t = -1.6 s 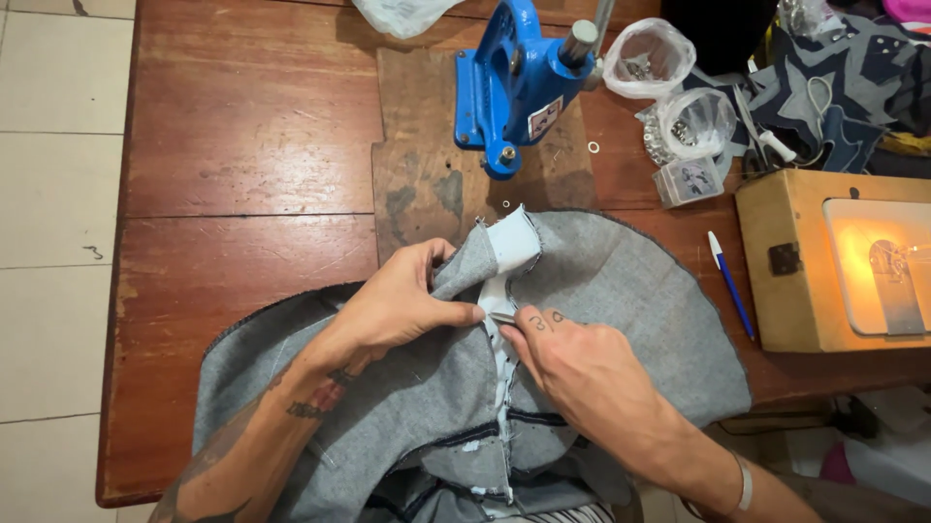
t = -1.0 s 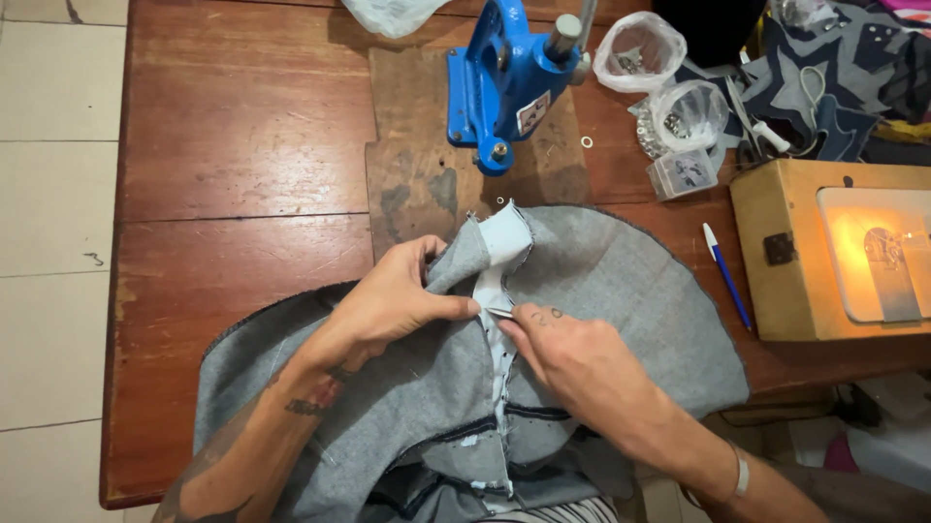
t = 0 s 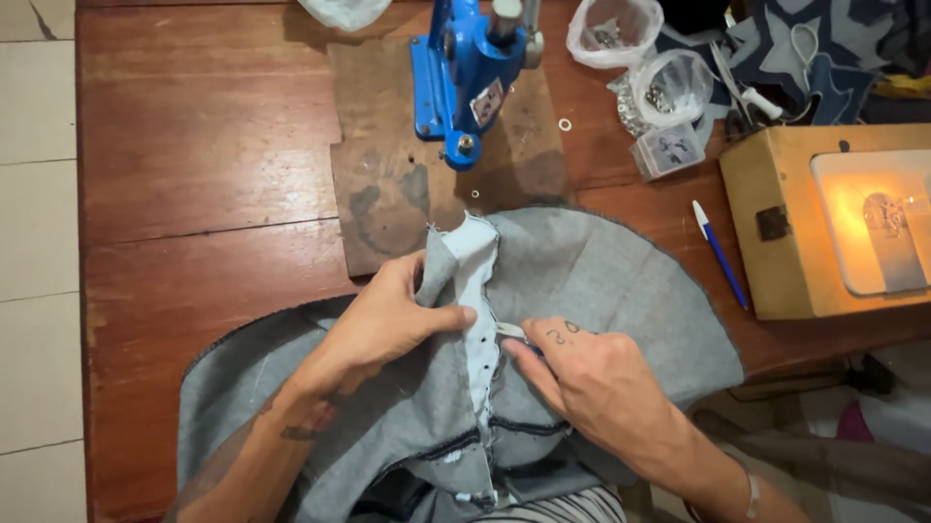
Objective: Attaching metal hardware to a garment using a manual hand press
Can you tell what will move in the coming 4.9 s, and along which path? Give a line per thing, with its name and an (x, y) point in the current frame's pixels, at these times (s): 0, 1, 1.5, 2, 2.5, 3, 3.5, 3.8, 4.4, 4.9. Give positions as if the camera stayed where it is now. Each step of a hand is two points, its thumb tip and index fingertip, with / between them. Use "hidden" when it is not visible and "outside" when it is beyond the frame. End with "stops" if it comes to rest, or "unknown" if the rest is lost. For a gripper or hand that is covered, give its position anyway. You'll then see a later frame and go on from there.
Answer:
blue-handled thread snips: (522, 338) (505, 328) (503, 329) (508, 330) (503, 326) (540, 320) (532, 316) (531, 314) (524, 310) (519, 312)
left hand: (474, 315)/(476, 277) (475, 320)/(468, 277) (474, 325)/(460, 284) (477, 322)/(467, 276) (476, 322)/(465, 274) (492, 287)/(488, 265) (499, 292)/(490, 302) (494, 293)/(490, 308) (497, 295)/(494, 306) (498, 296)/(483, 314)
right hand: (506, 353)/(531, 345) (500, 342)/(530, 340) (498, 343)/(524, 344) (503, 347)/(536, 347) (497, 341)/(525, 343) (524, 334)/(552, 328) (516, 327)/(550, 327) (518, 325)/(551, 325) (513, 326)/(547, 328) (512, 327)/(540, 333)

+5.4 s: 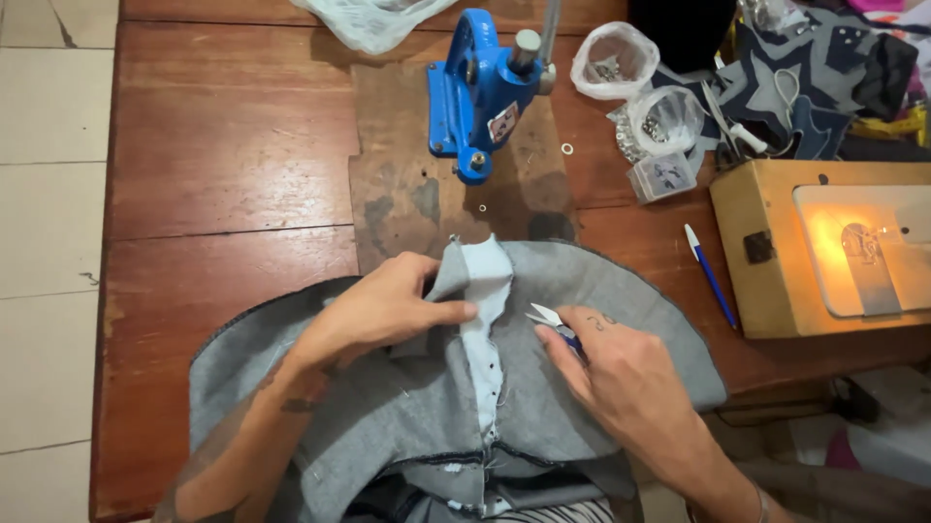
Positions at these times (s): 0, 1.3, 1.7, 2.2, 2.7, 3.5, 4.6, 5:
blue-handled thread snips: (560, 328) (505, 355) (506, 354) (501, 351) (521, 349) (506, 349) (546, 344) (532, 334)
left hand: (474, 312)/(446, 316) (471, 343)/(484, 301) (472, 342)/(486, 298) (477, 338)/(479, 299) (474, 330)/(476, 292) (480, 339)/(483, 296) (498, 316)/(483, 326) (500, 321)/(479, 331)
right hand: (541, 340)/(554, 317) (498, 374)/(523, 365) (498, 372)/(524, 367) (495, 364)/(530, 372) (514, 368)/(537, 348) (503, 368)/(532, 370) (529, 358)/(542, 345) (522, 349)/(548, 349)

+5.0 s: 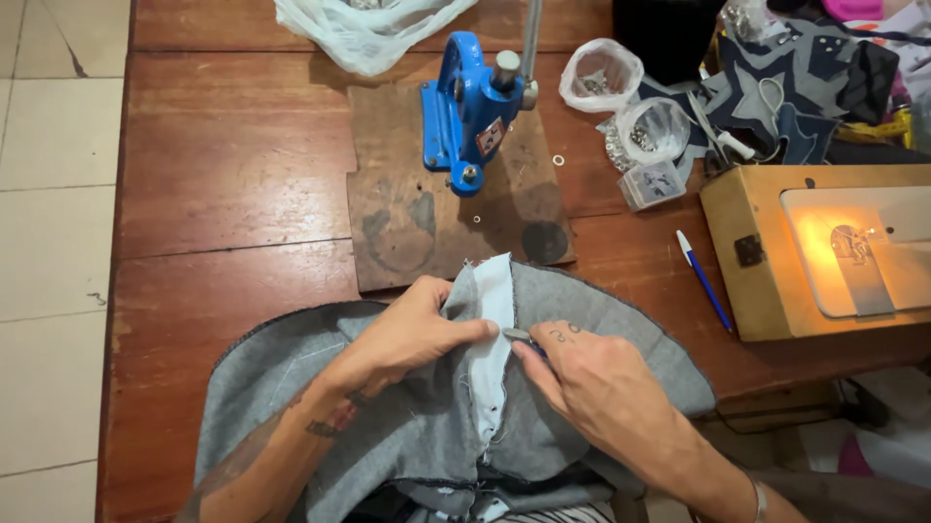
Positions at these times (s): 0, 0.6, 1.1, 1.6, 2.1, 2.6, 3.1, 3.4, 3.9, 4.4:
blue-handled thread snips: (525, 340) (527, 341) (523, 341) (512, 344) (550, 345) (537, 325) (534, 325) (532, 328) (532, 328) (524, 329)
right hand: (516, 355)/(541, 355) (517, 356)/(544, 356) (515, 359)/(544, 359) (509, 357)/(537, 367) (537, 358)/(557, 337) (524, 336)/(553, 335) (523, 340)/(552, 347) stops

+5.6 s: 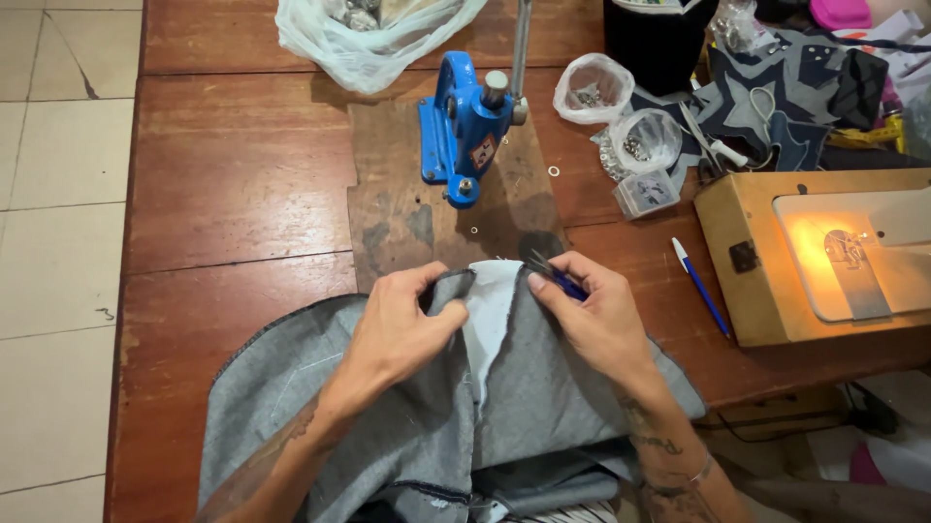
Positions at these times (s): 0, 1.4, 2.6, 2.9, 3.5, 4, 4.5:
blue-handled thread snips: (557, 278) (554, 284) (527, 326) (523, 325) (523, 326) (509, 322) (554, 311)
left hand: (460, 305)/(452, 311) (474, 322)/(456, 320) (485, 311)/(463, 329) (486, 314)/(469, 331) (488, 316)/(463, 336) (482, 316)/(448, 336) (498, 319)/(482, 322)
right hand: (530, 276)/(535, 281) (529, 288)/(535, 282) (518, 346)/(545, 342) (517, 348)/(547, 345) (517, 350)/(546, 350) (508, 343)/(530, 346) (517, 332)/(525, 294)

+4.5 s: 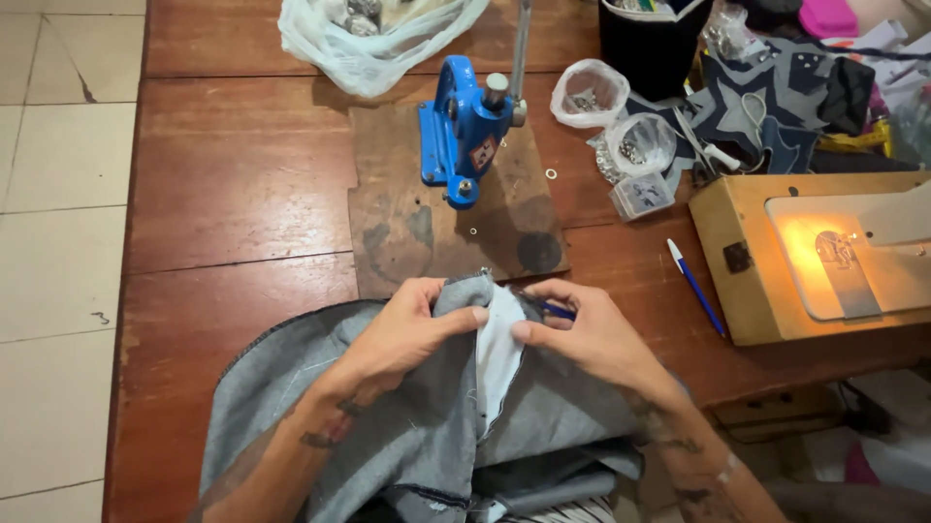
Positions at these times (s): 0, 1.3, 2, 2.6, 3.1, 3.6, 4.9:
gray denim garment: (448, 410) (447, 415) (450, 416) (450, 420) (448, 419) (452, 382) (463, 408)
blue-handled thread snips: (550, 308) (522, 366) (523, 363) (523, 364) (523, 362) (644, 287) (683, 305)
left hand: (495, 315)/(479, 318) (486, 347)/(456, 358) (490, 351)/(456, 361) (491, 355)/(461, 365) (492, 353)/(467, 362) (480, 319)/(451, 339) (435, 342)/(437, 331)
right hand: (513, 329)/(521, 292) (508, 382)/(540, 374) (509, 381)/(532, 377) (512, 380)/(540, 378) (516, 381)/(536, 378) (631, 301)/(645, 269) (630, 145)/(631, 136)

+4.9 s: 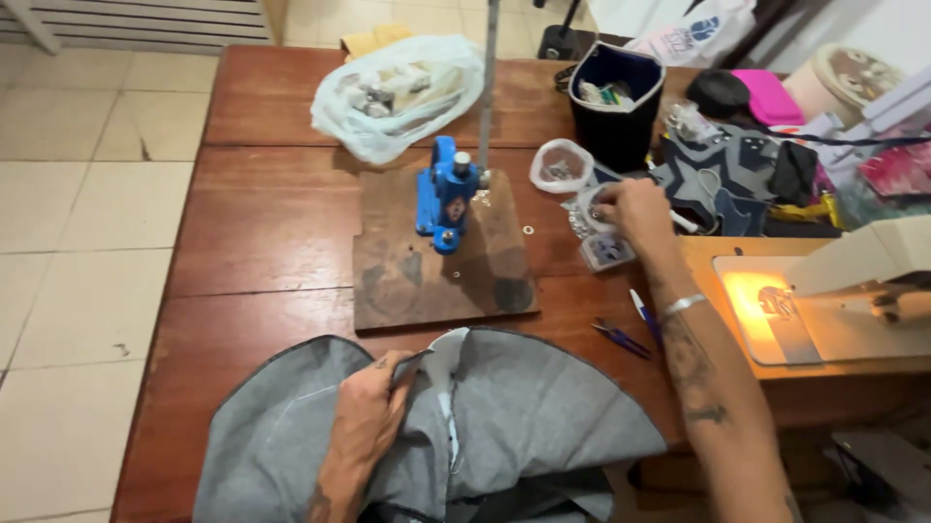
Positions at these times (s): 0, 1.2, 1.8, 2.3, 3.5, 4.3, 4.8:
gray denim garment: (433, 433) (414, 436) (421, 428) (417, 431) (418, 388) (437, 328) (437, 330)
left hand: (412, 370)/(415, 362) (415, 367)/(417, 363) (417, 367)/(420, 359) (414, 370)/(418, 360) (392, 242)/(386, 268) (397, 181)/(396, 197) (400, 179)/(391, 178)
right hand: (597, 211)/(598, 204) (456, 245)/(457, 207) (484, 258)/(484, 246) (481, 255)/(463, 243) (518, 239)/(509, 260) (495, 166)/(500, 180) (500, 167)/(507, 173)

